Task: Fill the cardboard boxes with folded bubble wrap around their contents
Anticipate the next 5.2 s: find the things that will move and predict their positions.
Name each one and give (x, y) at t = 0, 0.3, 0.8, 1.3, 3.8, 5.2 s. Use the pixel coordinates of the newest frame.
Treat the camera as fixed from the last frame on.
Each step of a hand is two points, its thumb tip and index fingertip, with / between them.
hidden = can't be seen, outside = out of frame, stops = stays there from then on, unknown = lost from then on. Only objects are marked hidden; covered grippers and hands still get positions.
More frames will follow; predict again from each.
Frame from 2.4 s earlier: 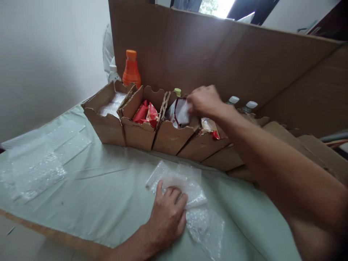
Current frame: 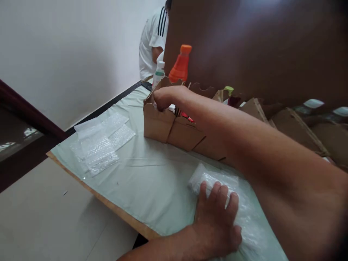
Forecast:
bundle of bubble wrap pieces: (231, 203) (231, 203) (220, 207) (227, 214) (108, 131) (108, 135)
flat bubble wrap piece: (170, 108) (205, 52) (228, 199) hidden hidden hidden
left hand: (243, 229)/(234, 194) (240, 229)/(234, 195) (215, 197)/(208, 171) (233, 213)/(221, 183) (107, 96)/(105, 97) (111, 123)/(111, 110)
right hand: (151, 106)/(153, 104) (227, 58)/(217, 59) (272, 250)/(243, 232) outside/(269, 232) (155, 165)/(150, 165) (155, 164)/(151, 165)

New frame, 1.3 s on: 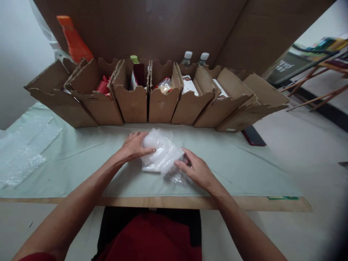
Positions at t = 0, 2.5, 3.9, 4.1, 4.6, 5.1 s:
bundle of bubble wrap pieces: (162, 155) (35, 136) (44, 141) stops
left hand: (153, 149)/(149, 135) outside (14, 122)/(10, 109) (40, 126)/(39, 117) (6, 108)/(11, 109) (113, 162)/(114, 142)
right hand: (175, 161)/(178, 150) (91, 144)/(87, 146) (91, 144)/(88, 147) (91, 145)/(88, 147) (91, 147)/(86, 147) (202, 143)/(195, 139)

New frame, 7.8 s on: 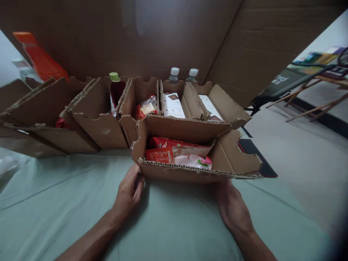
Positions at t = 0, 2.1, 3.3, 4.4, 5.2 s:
bubble wrap sheet: hidden (56, 253) outside (126, 241) outside
left hand: (143, 178)/(147, 172) (32, 229)/(45, 233) (105, 230)/(103, 226) (111, 253)/(120, 209) outside
right hand: (224, 176)/(209, 169) outside/(125, 226) outside/(188, 226) outside/(178, 234) outside

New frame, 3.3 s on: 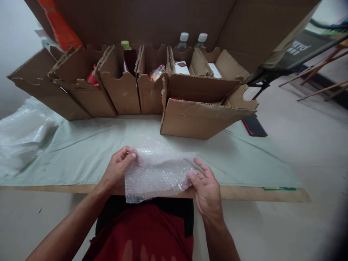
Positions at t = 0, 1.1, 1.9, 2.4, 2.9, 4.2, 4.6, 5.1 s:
bubble wrap sheet: (159, 174) (150, 164) (150, 174) (155, 171) (154, 175) (141, 157) (143, 155) (146, 158)
left hand: (138, 153)/(134, 155) (141, 170)/(144, 148) (121, 175)/(122, 182) (134, 160)/(131, 163) (130, 161)/(124, 164) (127, 173)/(133, 169) (131, 164)/(135, 155) (134, 161)/(139, 159)
right hand: (190, 170)/(193, 160) (187, 183)/(186, 165) (182, 182)/(178, 185) (177, 177)/(179, 163) (176, 169)/(177, 172) (146, 172)/(143, 160) (145, 176)/(142, 168) (149, 169)/(146, 163)

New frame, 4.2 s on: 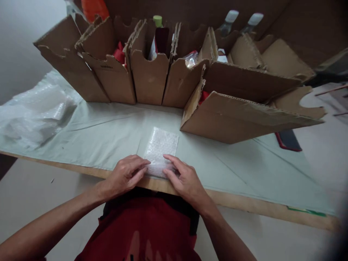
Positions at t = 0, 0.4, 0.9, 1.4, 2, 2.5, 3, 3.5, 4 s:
bubble wrap sheet: (162, 152) (164, 151) (167, 155) (159, 167) (218, 167) (309, 98) (248, 77) (209, 110) hidden
cardboard box with red snack packets: (247, 104) (247, 104) (247, 104) (247, 104) (247, 104) (254, 108) (267, 93) (263, 99) (258, 105)
left hand: (146, 166)/(152, 163) (149, 157)/(154, 149) (153, 155)/(158, 154) (157, 165)/(156, 154) (198, 165)/(209, 132) (212, 126)/(228, 126) (225, 120)/(248, 97) (211, 116)/(232, 105) (194, 120)/(192, 89)
right hand: (166, 169)/(162, 156) (164, 173)/(162, 164) (169, 167)/(166, 160) (166, 167)/(161, 159) (227, 169)/(226, 165) (314, 97)/(330, 91) (254, 86)/(258, 60) (219, 112)/(221, 115) unknown

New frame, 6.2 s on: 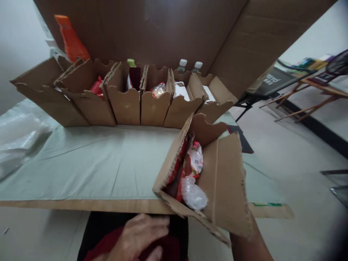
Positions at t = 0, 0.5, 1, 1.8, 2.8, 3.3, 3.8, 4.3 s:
cardboard box with red snack packets: hidden (240, 188) (293, 143) (297, 144) (257, 98) stops
cardboard box with white carton: (215, 98) (215, 98) (215, 98) (212, 107) (211, 108) (219, 121) (243, 179) (170, 135)
left hand: (155, 242)/(166, 221) (182, 212)/(190, 181) (227, 175)/(232, 148) (211, 109)/(211, 108) (162, 162)/(167, 158) (157, 158)/(161, 155) (199, 168)/(197, 138) (146, 150)/(137, 131)

